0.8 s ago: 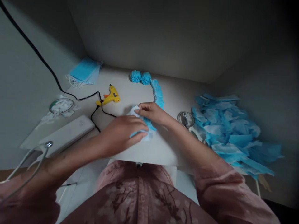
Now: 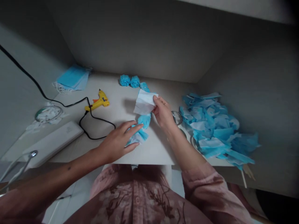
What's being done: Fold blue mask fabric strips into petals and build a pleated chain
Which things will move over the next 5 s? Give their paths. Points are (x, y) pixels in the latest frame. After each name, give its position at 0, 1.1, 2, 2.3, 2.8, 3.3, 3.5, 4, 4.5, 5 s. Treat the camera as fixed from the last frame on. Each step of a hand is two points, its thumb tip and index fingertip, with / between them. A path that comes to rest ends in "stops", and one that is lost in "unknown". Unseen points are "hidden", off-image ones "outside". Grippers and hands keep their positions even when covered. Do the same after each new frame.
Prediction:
blue and white mask fabric piece: (145, 102) (129, 103) (122, 96) (122, 97) (131, 100) (133, 104) (135, 105) (134, 107) (132, 105) (135, 104)
left hand: (136, 141)/(141, 126) (131, 100)/(131, 102) (125, 99)/(124, 99) (124, 99)/(124, 99) (127, 106)/(129, 105) (127, 110)/(133, 100) (127, 111)/(135, 101) (126, 103)/(127, 91) (128, 103)/(127, 93) (134, 108)/(129, 92)
right hand: (154, 95)/(153, 100) (143, 119)/(141, 105) (134, 144)/(122, 142) (131, 152)/(122, 138) (149, 92)/(142, 91) (139, 104)/(137, 98) (146, 98)/(139, 97) (139, 106)/(138, 98) (137, 109)/(137, 95) (139, 105)/(140, 94)

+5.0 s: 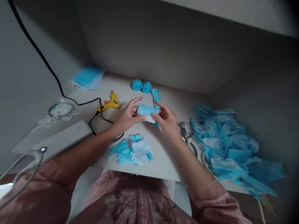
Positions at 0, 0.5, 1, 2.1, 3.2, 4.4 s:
blue and white mask fabric piece: (148, 113) (147, 114) (148, 117) (150, 116) (155, 120) (147, 120)
left hand: (147, 116)/(142, 98) (147, 118)/(144, 100) (145, 121)/(147, 101) (143, 112)/(147, 104) (148, 121)/(149, 116) (142, 116)/(141, 118)
right hand: (152, 114)/(153, 103) (156, 110)/(153, 106) (168, 103)/(164, 101) (156, 113)/(154, 104) (158, 111)/(160, 115) (148, 119)/(147, 103)

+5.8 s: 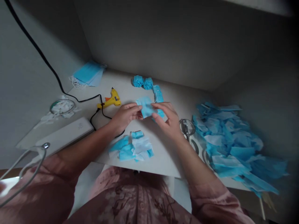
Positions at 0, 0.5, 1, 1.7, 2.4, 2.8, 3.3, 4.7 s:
blue and white mask fabric piece: (145, 107) (149, 108) (152, 111) (146, 104) (146, 108) (148, 109) (150, 113) (154, 113)
left hand: (144, 107)/(142, 110) (146, 109)/(145, 114) (147, 111)/(147, 115) (143, 105)/(140, 108) (145, 110)/(144, 109) (147, 112)/(147, 108) (149, 116)/(150, 112) (143, 104)/(145, 111)
right hand: (151, 114)/(148, 107) (162, 103)/(156, 106) (158, 106)/(158, 110) (153, 108)/(154, 111) (152, 109)/(154, 113) (155, 108)/(156, 113) (153, 110)/(151, 102) (156, 107)/(158, 96)

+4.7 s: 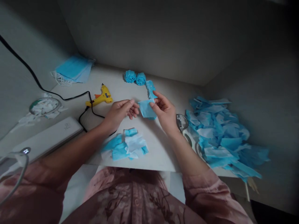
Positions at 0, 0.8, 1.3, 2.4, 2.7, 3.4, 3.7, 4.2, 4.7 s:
blue and white mask fabric piece: (148, 109) (136, 103) (137, 104) (137, 104) (137, 104) (137, 104) (139, 106) (141, 113) (140, 107)
left hand: (136, 100)/(138, 107) (134, 104)/(135, 100) (135, 105)/(137, 100) (136, 102)/(137, 99) (138, 107)/(137, 98) (137, 108)/(137, 96) (138, 110)/(139, 97) (140, 117)/(143, 98) (139, 113)/(139, 94)
right hand: (150, 103)/(151, 91) (153, 105)/(148, 95) (146, 110)/(141, 107) (145, 107)/(145, 101) (145, 108)/(145, 99) (145, 106)/(146, 96) (147, 105)/(144, 98) (143, 108)/(144, 113) (141, 111)/(141, 98)

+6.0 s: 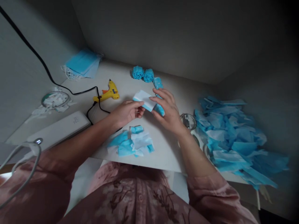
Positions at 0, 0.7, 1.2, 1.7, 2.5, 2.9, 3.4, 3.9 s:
blue and white mask fabric piece: (145, 100) (145, 100) (146, 103) (148, 102) (150, 108) (151, 115) (150, 113) (150, 109)
left hand: (146, 103)/(144, 106) (148, 105)/(144, 112) (149, 108)/(144, 115) (147, 106)/(143, 111) (149, 109)/(145, 112) (150, 112)/(146, 115) (151, 108)/(147, 113) (149, 106)/(146, 110)
right hand: (153, 111)/(148, 99) (150, 108)/(149, 109) (150, 107)/(150, 103) (149, 107)/(150, 93) (155, 104)/(153, 91) (151, 107)/(151, 107) (154, 108)/(149, 109) (154, 106)/(149, 99)

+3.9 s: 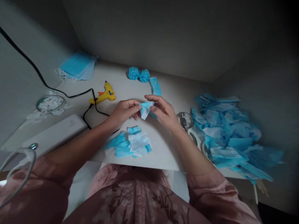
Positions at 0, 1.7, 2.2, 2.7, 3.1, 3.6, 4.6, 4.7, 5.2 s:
blue and white mask fabric piece: (146, 109) (148, 107) (145, 107) (145, 109) (146, 109) (144, 104) stops
right hand: (150, 106)/(145, 99) (147, 108)/(149, 110) (149, 103)/(149, 109) (145, 107)/(144, 102) (146, 110)/(145, 101) (152, 102)/(153, 91) (145, 108)/(146, 104) (145, 109)/(145, 98) (145, 108)/(143, 104)

